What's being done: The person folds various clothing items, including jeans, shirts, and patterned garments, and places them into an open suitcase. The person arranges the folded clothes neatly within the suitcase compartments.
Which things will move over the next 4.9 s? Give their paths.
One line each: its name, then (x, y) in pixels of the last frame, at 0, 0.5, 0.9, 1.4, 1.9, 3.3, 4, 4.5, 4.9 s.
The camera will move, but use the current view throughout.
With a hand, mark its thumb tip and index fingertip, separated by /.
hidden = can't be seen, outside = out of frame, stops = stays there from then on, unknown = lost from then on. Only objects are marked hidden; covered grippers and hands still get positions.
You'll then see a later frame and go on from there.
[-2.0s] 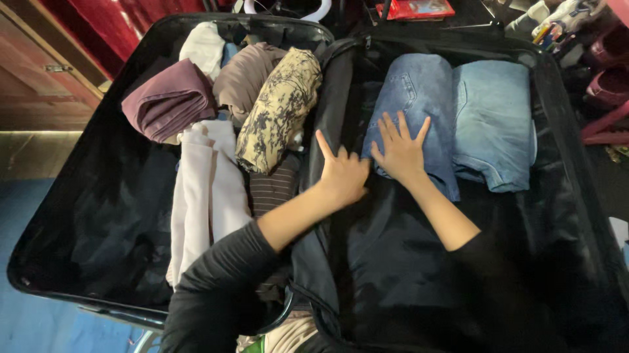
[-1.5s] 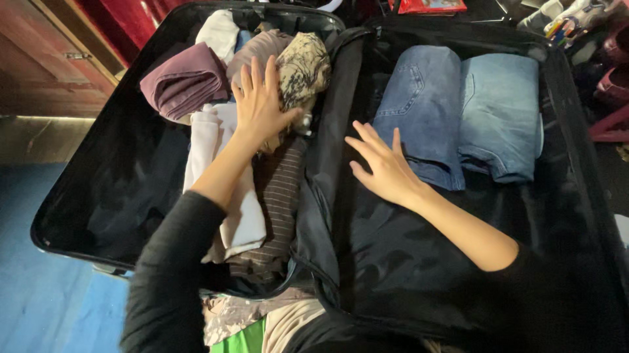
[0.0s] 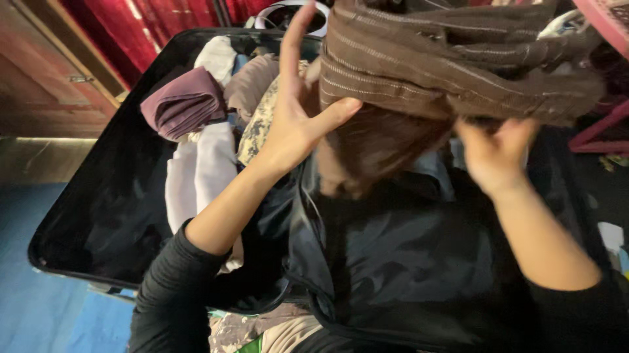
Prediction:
brown pinstriped trousers: (437, 74) (536, 55) (477, 163) (459, 187) (463, 186) (435, 202) (444, 199) (474, 206) (427, 248)
left hand: (357, 104)/(313, 13) (463, 63)/outside (403, 225)/(448, 196) (384, 244)/(410, 240) (393, 246)/(423, 247) (362, 263)/(402, 252) (372, 245)/(408, 217) (404, 239)/(434, 202) (414, 275)/(399, 259)
right hand: (458, 123)/(481, 91) (615, 99)/(628, 71) (489, 254)/(488, 226) (470, 239)/(480, 197) (460, 266)/(463, 245) (473, 123)/(477, 109) (512, 219)/(479, 182) (482, 306)/(489, 276) (456, 348)/(448, 305)

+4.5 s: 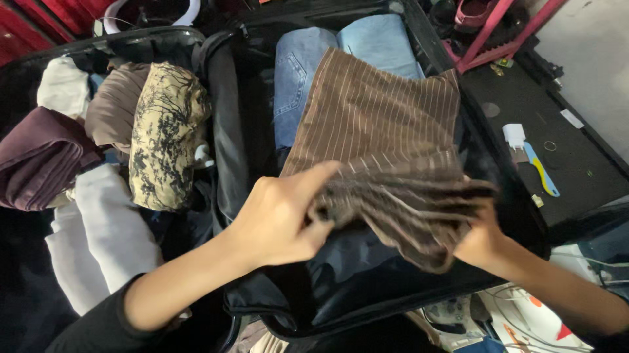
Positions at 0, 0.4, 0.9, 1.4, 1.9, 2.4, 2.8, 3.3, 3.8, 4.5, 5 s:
brown pinstriped trousers: (383, 157) (363, 209) (362, 207) (361, 206) (360, 199) (367, 195) (363, 207) (356, 235) (314, 123) (264, 88) (263, 95)
left hand: (319, 227)/(333, 177) (350, 249)/(337, 234) (324, 204)/(315, 189) (315, 259)/(346, 222) (310, 178)/(316, 171) (323, 159)/(300, 152) (328, 166)/(307, 159) (324, 174)/(312, 160) (238, 132)/(212, 109) (241, 173)/(236, 131) (243, 173)/(241, 132)
right hand: (422, 244)/(418, 216) (413, 292)/(396, 254) (403, 247)/(401, 229) (425, 260)/(378, 229) (428, 206)/(415, 214) (441, 170)/(438, 172) (386, 204)/(383, 169) (368, 221)/(367, 220) (333, 141)/(331, 122) (264, 93)/(281, 63) (239, 76)/(264, 39)

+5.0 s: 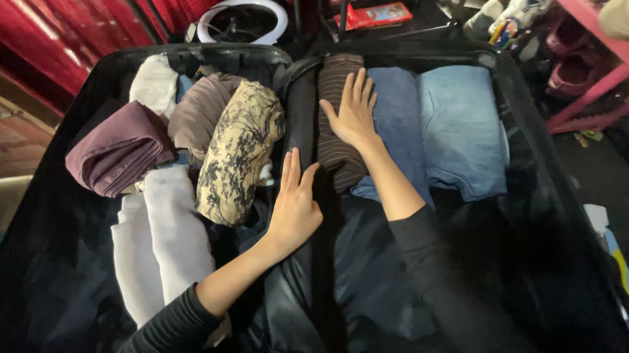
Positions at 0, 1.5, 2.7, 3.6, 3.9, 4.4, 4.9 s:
pink striped shirt with white trim: hidden hidden (170, 291) (190, 270) (198, 263) (184, 215) (362, 177)
light gray folded garment: (160, 240) (160, 240) (109, 274) (88, 264) stops
left hand: (305, 202)/(315, 162) (317, 200)/(319, 168) (96, 287)/(90, 254) (126, 223)/(89, 199) (133, 229)/(120, 193) (130, 191)/(138, 160) (351, 162)/(347, 119)
right hand: (320, 101)/(353, 69) (339, 139)/(342, 117) (287, 194)/(280, 174) (208, 280)/(197, 248) (187, 269)/(186, 243) (212, 262)/(203, 166) (413, 180)/(423, 145)

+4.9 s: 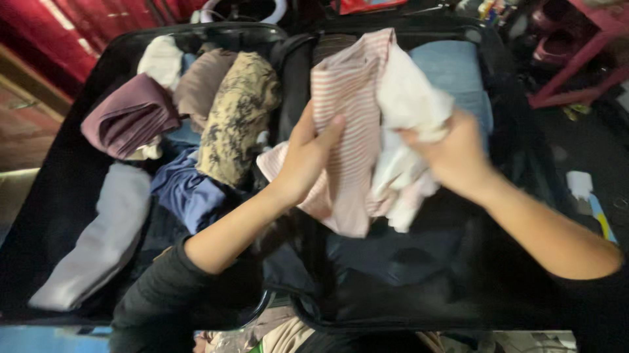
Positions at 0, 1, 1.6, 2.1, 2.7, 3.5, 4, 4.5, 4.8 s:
pink striped shirt with white trim: (356, 137) (378, 239) (428, 207) (540, 66) (411, 170) (417, 167) (415, 164) (408, 244) (407, 239)
left hand: (345, 114)/(343, 82) (347, 202)/(335, 181) (381, 218)/(382, 163) (395, 78)/(414, 48) (392, 154)/(370, 124) (380, 246)/(395, 204) (384, 208)/(387, 195) (357, 255)/(363, 254) (361, 217)/(355, 217)
right hand: (399, 138)/(408, 108) (479, 222)/(484, 178) (477, 148)/(473, 134) outside (466, 169)/(481, 152) (426, 256)/(418, 207) (451, 239)/(436, 209) (462, 286)/(450, 282) (464, 247)/(458, 240)

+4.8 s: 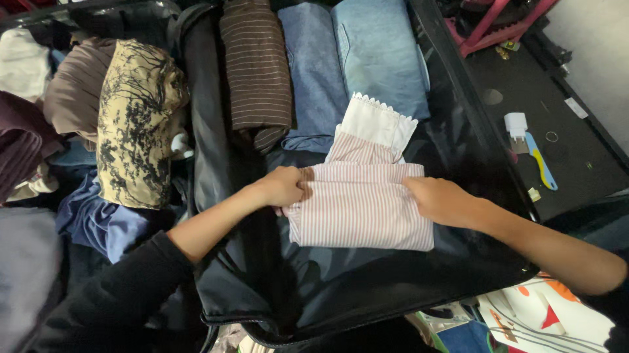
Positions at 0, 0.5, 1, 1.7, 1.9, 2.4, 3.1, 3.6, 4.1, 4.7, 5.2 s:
pink striped shirt with white trim: (362, 201) (362, 198) (366, 236) (362, 225) (369, 228) (444, 182) (413, 184) (424, 189) (432, 189) (429, 181) (428, 179)
left hand: (308, 193)/(304, 193) (329, 239)/(340, 207) (311, 242)/(329, 234) (330, 181)/(319, 173) (338, 154)/(325, 163) (348, 139)/(335, 156) (396, 189)/(382, 165) (387, 189)/(369, 161) (376, 199)/(369, 158) (368, 179)/(372, 137) (336, 139)/(333, 103)
right hand: (416, 197)/(410, 191) (398, 245)/(388, 203) (422, 242)/(394, 226) (364, 214)/(369, 191) (383, 218)/(375, 213) (471, 171)/(469, 174) (432, 189)/(425, 183) (426, 180)/(454, 152) (410, 228)/(408, 168) (392, 207)/(397, 146) (385, 185)/(392, 132)

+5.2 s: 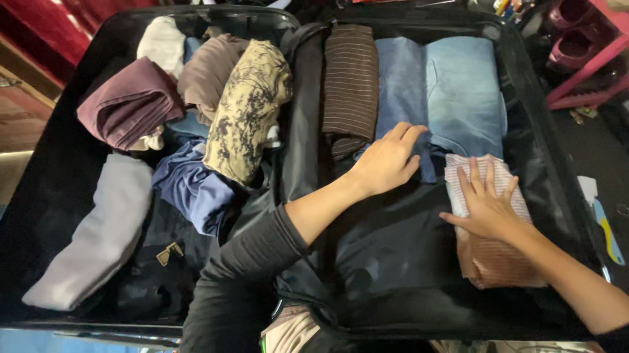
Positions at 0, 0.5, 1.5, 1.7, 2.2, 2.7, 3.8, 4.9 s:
pink striped shirt with white trim: (489, 222) (492, 224) (450, 231) (411, 229) (406, 230) (389, 223) (331, 192) (367, 204)
left hand: (417, 161)/(424, 128) (411, 165)/(418, 140) (423, 163)/(405, 142) (425, 179)/(400, 147) (395, 197)/(427, 179) (331, 175)/(342, 161) (234, 129)/(232, 147) (159, 160)/(172, 157)
right hand: (442, 218)/(461, 168) (449, 207)/(473, 167) (460, 206)/(454, 200) (447, 208)/(434, 196) (423, 233)/(409, 207) (434, 223)/(450, 179) (428, 212)/(426, 191) (533, 192)/(519, 172)

